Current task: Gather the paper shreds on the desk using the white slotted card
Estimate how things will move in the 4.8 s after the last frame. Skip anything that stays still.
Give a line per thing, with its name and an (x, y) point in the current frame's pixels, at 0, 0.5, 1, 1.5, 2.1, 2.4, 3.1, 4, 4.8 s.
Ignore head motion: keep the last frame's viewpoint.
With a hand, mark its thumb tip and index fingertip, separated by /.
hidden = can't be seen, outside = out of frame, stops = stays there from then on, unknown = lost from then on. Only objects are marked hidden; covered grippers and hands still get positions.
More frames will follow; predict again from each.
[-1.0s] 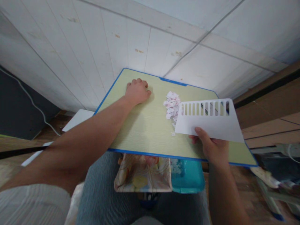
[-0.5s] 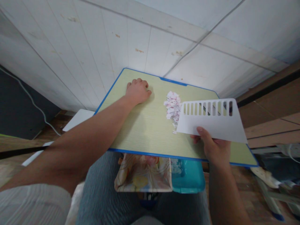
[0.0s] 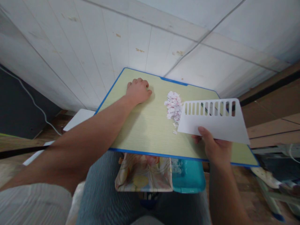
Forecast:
white slotted card: (213, 120) (208, 120) (207, 120) (204, 121) (204, 121) (210, 119) (208, 118) (207, 122) (200, 134)
right hand: (198, 126)/(199, 136) (194, 126)/(197, 135) (192, 128)/(195, 140) (191, 130)/(194, 143) (191, 129)/(194, 142) (192, 128)/(194, 142) (191, 128)/(193, 142) (191, 130)/(193, 141) (186, 143)/(190, 160)

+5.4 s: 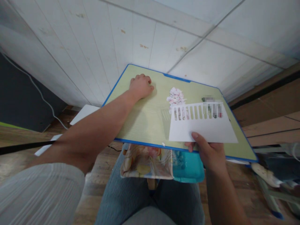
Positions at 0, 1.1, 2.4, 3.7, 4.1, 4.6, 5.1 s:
white slotted card: (200, 122) (211, 119) (200, 122) (203, 119) (201, 123) (207, 114) (209, 111)
left hand: (151, 87)/(151, 84) (151, 87)/(152, 84) (149, 85)/(144, 81) (148, 86)/(146, 82) stops
right hand: (190, 131)/(192, 140) (200, 126)/(200, 131) (194, 130)/(197, 128) (195, 129)/(203, 138) (194, 133)/(203, 138) (200, 123)/(201, 127) (208, 119)/(201, 126)

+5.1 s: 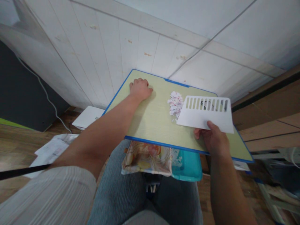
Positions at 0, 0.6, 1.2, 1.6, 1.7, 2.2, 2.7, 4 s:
white slotted card: (206, 112) (198, 115) (194, 123) (194, 122) (194, 123) (194, 124) (206, 118) (210, 118)
right hand: (205, 119)/(199, 126) (193, 124)/(193, 138) (190, 132)/(192, 141) (191, 132)/(191, 141) (191, 133)/(192, 141) (191, 134)/(192, 141) (203, 127)/(202, 129) (202, 127)/(203, 130)

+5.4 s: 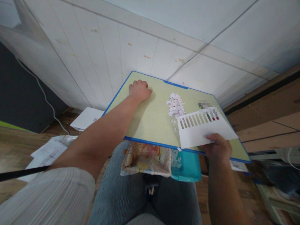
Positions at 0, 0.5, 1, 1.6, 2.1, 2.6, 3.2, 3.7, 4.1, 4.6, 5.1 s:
white slotted card: (204, 128) (204, 121) (205, 125) (218, 123) (211, 120) (205, 122) (199, 123) (194, 126) (209, 118) (205, 117) (200, 123)
right hand: (206, 134)/(208, 126) (200, 128)/(205, 125) (205, 133)/(209, 126) (215, 131)/(220, 129) (205, 127)/(210, 126) unknown

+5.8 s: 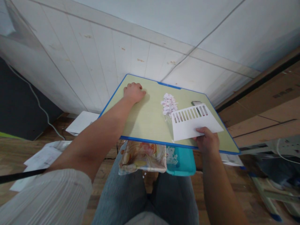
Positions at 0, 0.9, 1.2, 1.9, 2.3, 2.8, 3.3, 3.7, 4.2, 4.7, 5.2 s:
white slotted card: (194, 121) (200, 116) (191, 113) (189, 115) (193, 120) (194, 123) (199, 113) (198, 114) (196, 115) (195, 125) (197, 126)
left hand: (144, 92)/(142, 90) (140, 104)/(140, 102) (139, 106)/(139, 104) (138, 104)/(135, 101) stops
right hand: (195, 128)/(198, 118) (195, 120)/(197, 118) (183, 117)/(185, 119) (183, 122)/(185, 123) (193, 126)/(194, 123) (194, 126)/(197, 124) (193, 120)/(194, 119) (191, 120)/(193, 119) (190, 121)/(192, 122) (198, 129)/(199, 126) (198, 129)/(199, 127)

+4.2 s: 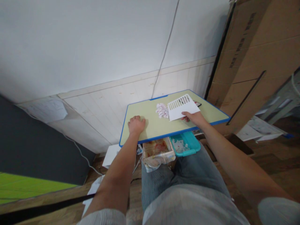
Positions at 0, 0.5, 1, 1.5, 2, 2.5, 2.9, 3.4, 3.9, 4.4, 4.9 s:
white slotted card: (182, 107) (185, 114) (185, 114) (185, 114) (191, 104) (179, 106) (181, 107) (180, 108) (179, 108) (180, 107) (183, 107)
right hand: (180, 113)/(183, 113) (188, 116)/(189, 113) (187, 116)/(188, 114) (187, 116)/(188, 113) (187, 110)/(189, 110) (175, 112)/(178, 114) (177, 113)/(181, 114) (177, 114)/(181, 114) (176, 115)/(180, 116) (176, 113)/(180, 115) (178, 113)/(181, 118)

